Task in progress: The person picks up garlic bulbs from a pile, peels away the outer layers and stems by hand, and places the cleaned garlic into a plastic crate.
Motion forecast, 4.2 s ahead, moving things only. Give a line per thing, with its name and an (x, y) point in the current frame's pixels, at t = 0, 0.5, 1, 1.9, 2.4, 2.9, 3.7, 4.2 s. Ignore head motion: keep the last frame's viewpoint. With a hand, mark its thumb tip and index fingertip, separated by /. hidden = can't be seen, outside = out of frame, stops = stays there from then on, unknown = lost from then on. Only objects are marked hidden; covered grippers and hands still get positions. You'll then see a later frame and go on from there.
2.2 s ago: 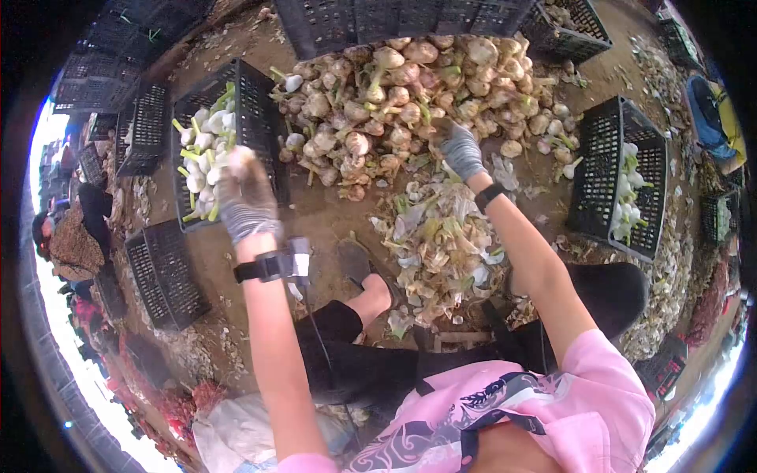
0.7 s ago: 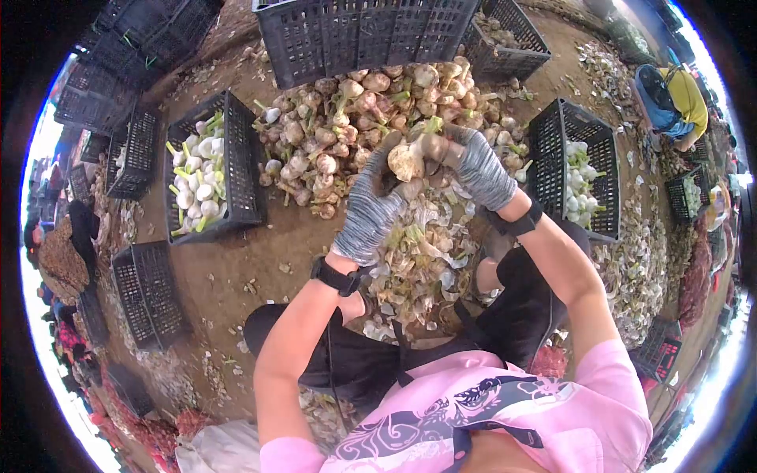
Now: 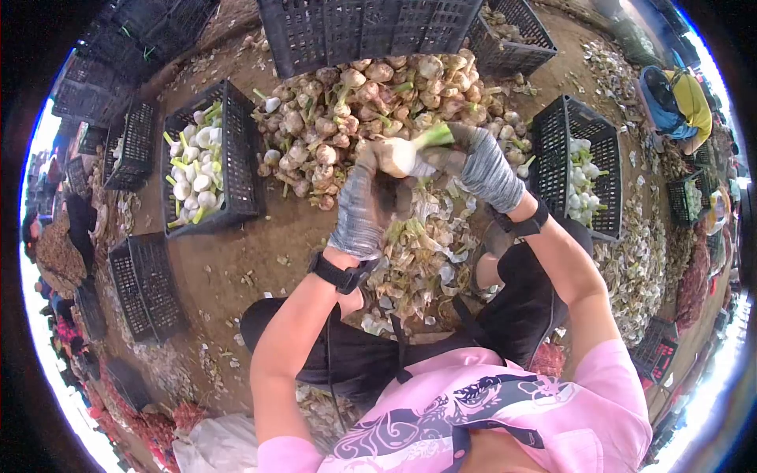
garlic bulb with thick green stem: (396, 156) (402, 161) (411, 172) (412, 169) (401, 159) (410, 184) (409, 173) (419, 186)
left hand: (365, 150)/(396, 145) (416, 162)/(400, 142) (412, 168)/(402, 159) (420, 183)/(406, 153) (391, 160)/(390, 149) (389, 179)/(403, 165) (392, 175)/(404, 169) (402, 185)/(409, 180)
right hand: (428, 161)/(422, 148) (429, 166)/(424, 151) (431, 165)/(425, 158) (437, 155)/(431, 136) (438, 165)/(435, 147) (431, 207)/(415, 184) (459, 149)/(452, 145) (464, 183)/(457, 170)

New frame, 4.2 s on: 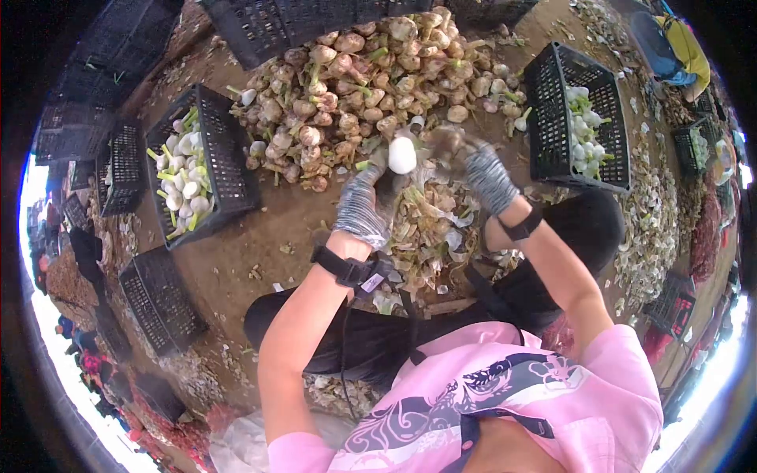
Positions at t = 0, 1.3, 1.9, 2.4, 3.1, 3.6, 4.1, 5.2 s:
garlic bulb with thin green stem: hidden (408, 133) (402, 138) (376, 151) (390, 146) (393, 136) (362, 129) hidden
left hand: (383, 156)/(391, 149) (397, 169)/(388, 154) (422, 162)/(397, 118) (353, 132)/(380, 135) (388, 138)/(386, 127) (371, 136)/(379, 129) (340, 134)/(363, 118) (359, 158)/(359, 149)
right hand: (451, 144)/(443, 132) (424, 122)/(419, 124) (423, 136)/(410, 121) (408, 155)/(405, 135) (412, 149)/(405, 134) (434, 133)/(420, 133) (443, 196)/(423, 191) (399, 139)/(396, 134)

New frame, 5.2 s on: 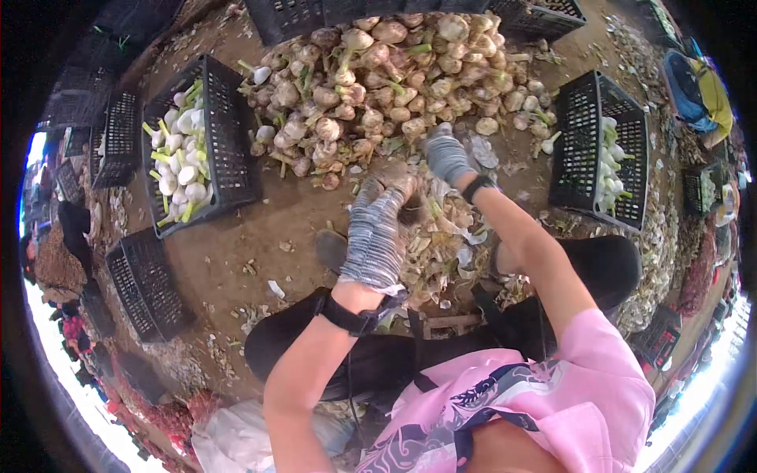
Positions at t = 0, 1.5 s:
left hand: (406, 183)/(404, 171) (476, 195)/(454, 142)
right hand: (425, 145)/(422, 139) (499, 162)/(484, 145)

